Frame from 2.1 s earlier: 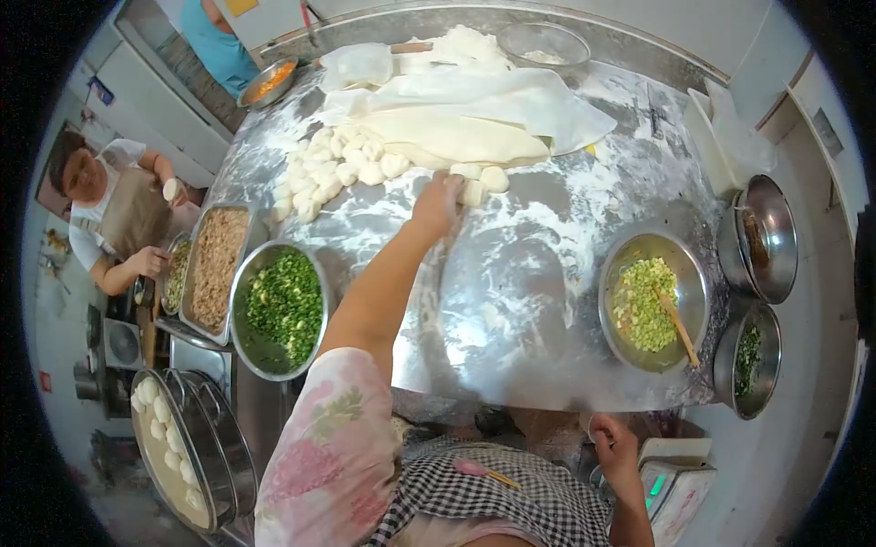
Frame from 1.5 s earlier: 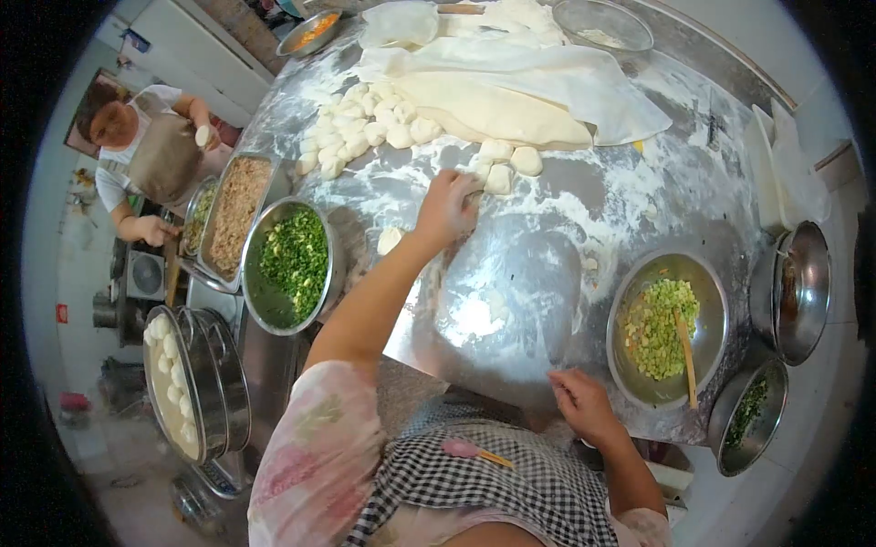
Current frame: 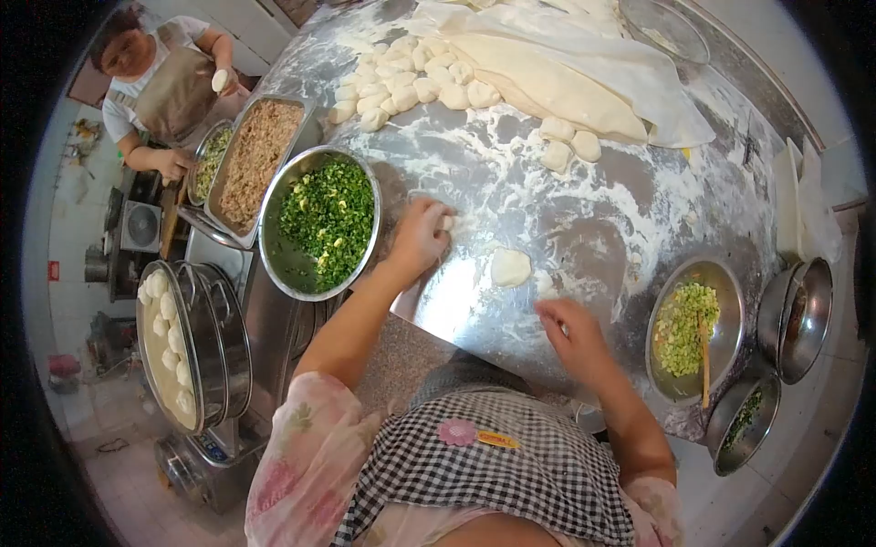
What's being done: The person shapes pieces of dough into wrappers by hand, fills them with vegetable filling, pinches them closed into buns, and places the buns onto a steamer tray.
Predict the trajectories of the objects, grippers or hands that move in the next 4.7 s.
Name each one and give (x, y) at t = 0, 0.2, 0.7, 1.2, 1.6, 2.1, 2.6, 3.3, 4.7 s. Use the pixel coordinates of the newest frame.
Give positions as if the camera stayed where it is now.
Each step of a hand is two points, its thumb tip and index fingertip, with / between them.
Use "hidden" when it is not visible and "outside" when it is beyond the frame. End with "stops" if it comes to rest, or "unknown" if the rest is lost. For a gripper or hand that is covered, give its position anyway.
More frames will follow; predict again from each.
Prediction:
dough piece / filled bun: (511, 267) (485, 262) (508, 268) (538, 279) (526, 267) (516, 282) (538, 259) (532, 306) (642, 319)
small dough piece: (445, 222) (448, 231) (458, 257) (435, 182) stops
left hand: (447, 235)/(456, 210) (488, 273)/(486, 234) (462, 257)/(465, 236) (553, 286)/(550, 236) (548, 258)/(546, 214) (518, 265)/(510, 255) (532, 258)/(543, 232) (547, 288)/(554, 291) (640, 321)/(652, 306)
right hand: (549, 322)/(541, 305) (504, 280)/(501, 259) (544, 267)/(545, 258) (596, 307)/(599, 288) (589, 345)/(592, 326) (553, 336)/(555, 321) (559, 280)/(554, 275) (585, 293)/(588, 278) (701, 393)/(702, 373)

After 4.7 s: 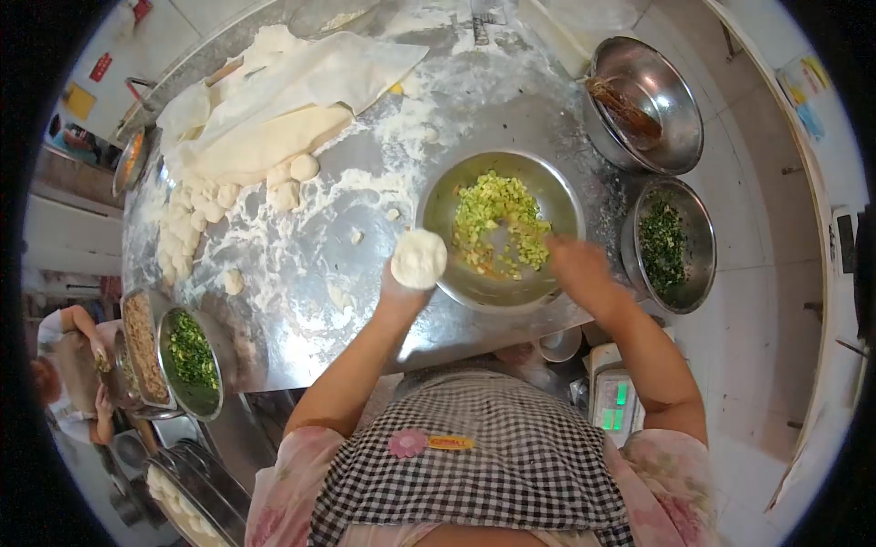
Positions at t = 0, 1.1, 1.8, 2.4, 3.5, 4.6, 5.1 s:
dough piece / filled bun: (419, 258) (484, 214) (492, 206) (497, 221) (489, 205) (433, 206) (429, 210)
wooden filling spatula: (550, 239) (576, 253) (537, 234) (530, 259) (512, 235) (539, 206) (507, 221)
left hand: (430, 260)/(430, 238) (502, 226)/(500, 217) (493, 219)/(484, 196) (495, 231)/(489, 201) (497, 210)/(486, 177) (455, 247)/(458, 182) (446, 237)/(446, 197)
right hand: (558, 267)/(542, 250) (577, 283)/(574, 266) (541, 247)/(530, 230) (531, 274)/(521, 254) (534, 272)/(521, 242) (563, 230)/(554, 216) (520, 238)/(513, 223)

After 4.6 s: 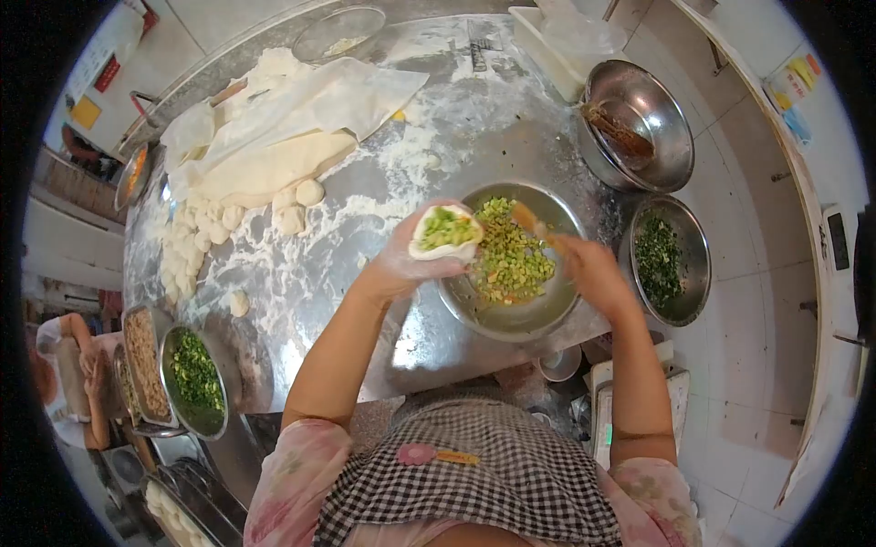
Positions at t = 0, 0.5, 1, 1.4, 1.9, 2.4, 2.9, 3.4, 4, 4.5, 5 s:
dough piece / filled bun: (445, 232) (437, 237) (479, 230) (453, 234) (442, 255) (415, 274) (383, 285) (428, 272) (451, 242) (453, 246) (428, 270)
wooden filling spatula: (539, 230) (509, 245) (505, 241) (521, 239) (477, 245) (504, 256) (522, 264) (564, 245) (514, 239) (483, 250) (512, 248)
left hand: (465, 270)/(465, 210) (453, 261)/(452, 223) (498, 248)/(501, 214) (473, 245)/(473, 217) (462, 259)/(458, 227) (438, 297)/(438, 230) (388, 284)/(398, 254) (441, 282)/(443, 248) (469, 254)/(464, 222) (471, 256)/(471, 229) (443, 280)/(444, 249)
right hand: (563, 252)/(554, 239) (522, 261)/(514, 247) (544, 278)/(532, 250) (561, 270)/(546, 242) (473, 259)/(472, 238) (448, 272)/(444, 252) (546, 284)/(557, 261) (573, 262)/(574, 257) (533, 255)/(527, 250) (535, 279)/(515, 256) (532, 264)/(521, 251)

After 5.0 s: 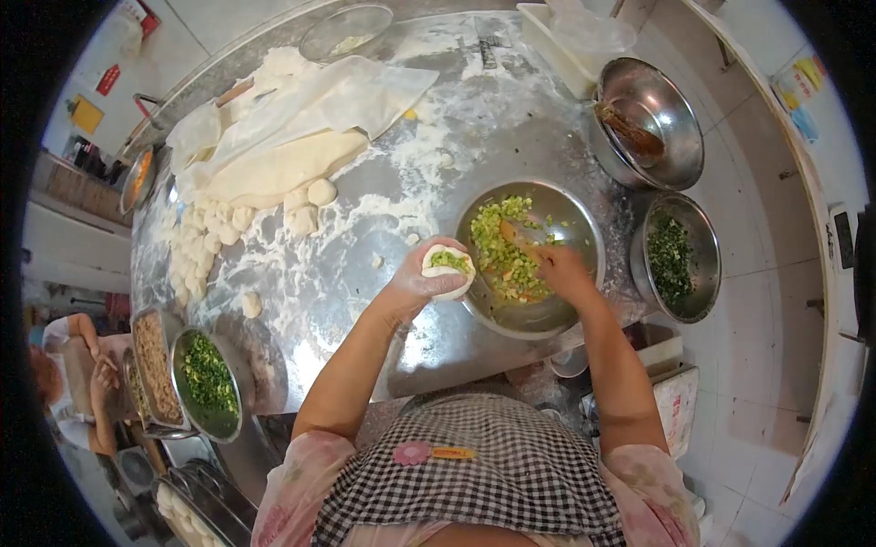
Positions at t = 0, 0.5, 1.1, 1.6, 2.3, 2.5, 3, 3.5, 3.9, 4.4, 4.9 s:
dough piece / filled bun: (448, 271) (455, 253) (455, 252) (464, 250) (480, 240) (476, 237) (495, 259) (482, 275) (475, 284) (449, 285) (396, 293)
wooden filling spatula: (527, 246) (522, 245) (541, 268) (534, 258) (543, 247) (549, 246) (573, 284) stops
left hand: (463, 280)/(463, 249) (473, 264)/(468, 228) (472, 266)/(469, 232) (481, 265)/(477, 229) (497, 255)/(496, 228) (492, 251)/(487, 225) (514, 266)/(506, 235) (509, 279)/(510, 237) (499, 307)/(503, 252) (471, 281)/(472, 278) (356, 257)/(392, 250)
right hand: (547, 263)/(536, 250) (542, 267)/(531, 252) (564, 279)/(558, 267) (550, 271)/(540, 256) (570, 283)/(555, 258) (570, 284)/(557, 260) (528, 275)/(524, 256) (511, 280)/(506, 259) (504, 285)/(493, 267) (490, 281)/(478, 265) (406, 258)/(397, 252)

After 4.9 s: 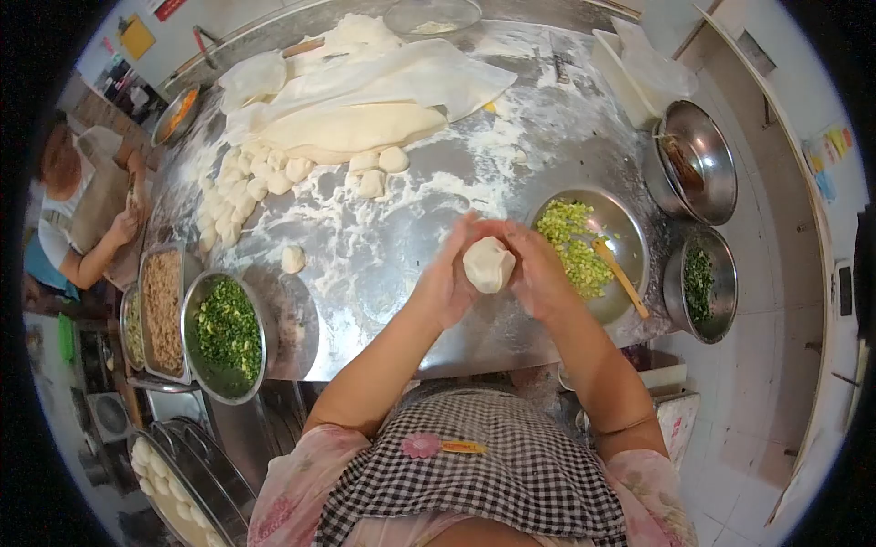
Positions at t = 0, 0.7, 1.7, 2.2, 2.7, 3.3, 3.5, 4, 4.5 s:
dough piece / filled bun: (489, 264) (381, 254) (452, 314) (453, 314) (454, 314) (531, 287) (545, 278) (509, 262) (454, 272)
left hand: (465, 220)/(493, 222) (363, 236)/(379, 227) (447, 278)/(470, 292) unknown
right hand: (505, 232)/(491, 226) (408, 264)/(401, 247) (537, 285)/(532, 272) (573, 251)/(572, 249) (566, 250)/(566, 245) (590, 240)/(593, 235) (620, 236)/(624, 236) (585, 239)/(593, 241) (477, 276)/(484, 275)

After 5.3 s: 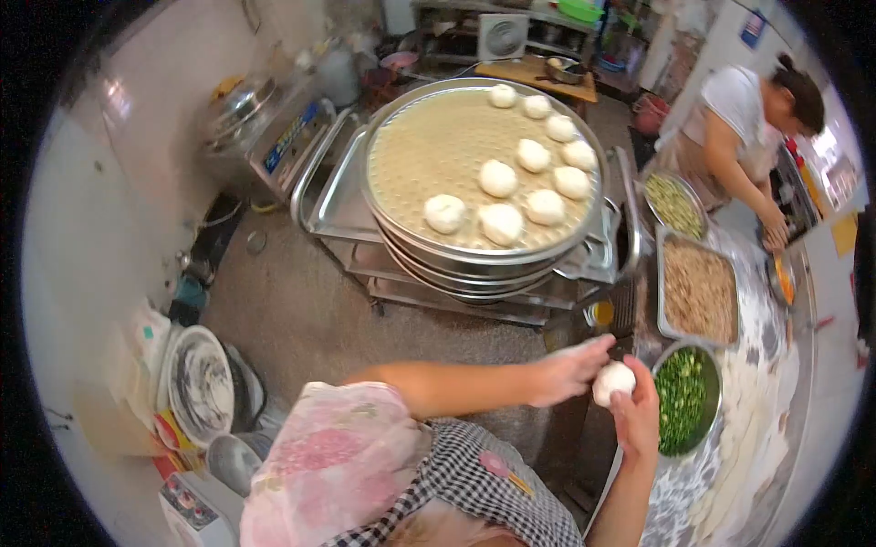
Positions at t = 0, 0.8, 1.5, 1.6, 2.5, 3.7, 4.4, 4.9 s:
dough piece / filled bun: (613, 384) (403, 187) stops
small dough piece: (694, 508) (694, 508) (694, 508) (694, 508) (655, 514) (652, 528) (651, 518) (647, 527)
left hand: (602, 361)/(613, 345) (445, 311)/(454, 315) (621, 495)/(624, 490) (648, 514)/(652, 505) (649, 521)/(663, 518) (660, 524)/(672, 520) outside (651, 542)/(678, 527)
right hand: (611, 394)/(629, 359) (446, 181)/(452, 173) outside/(622, 545) outside outside (655, 536)/(663, 530) outside outside

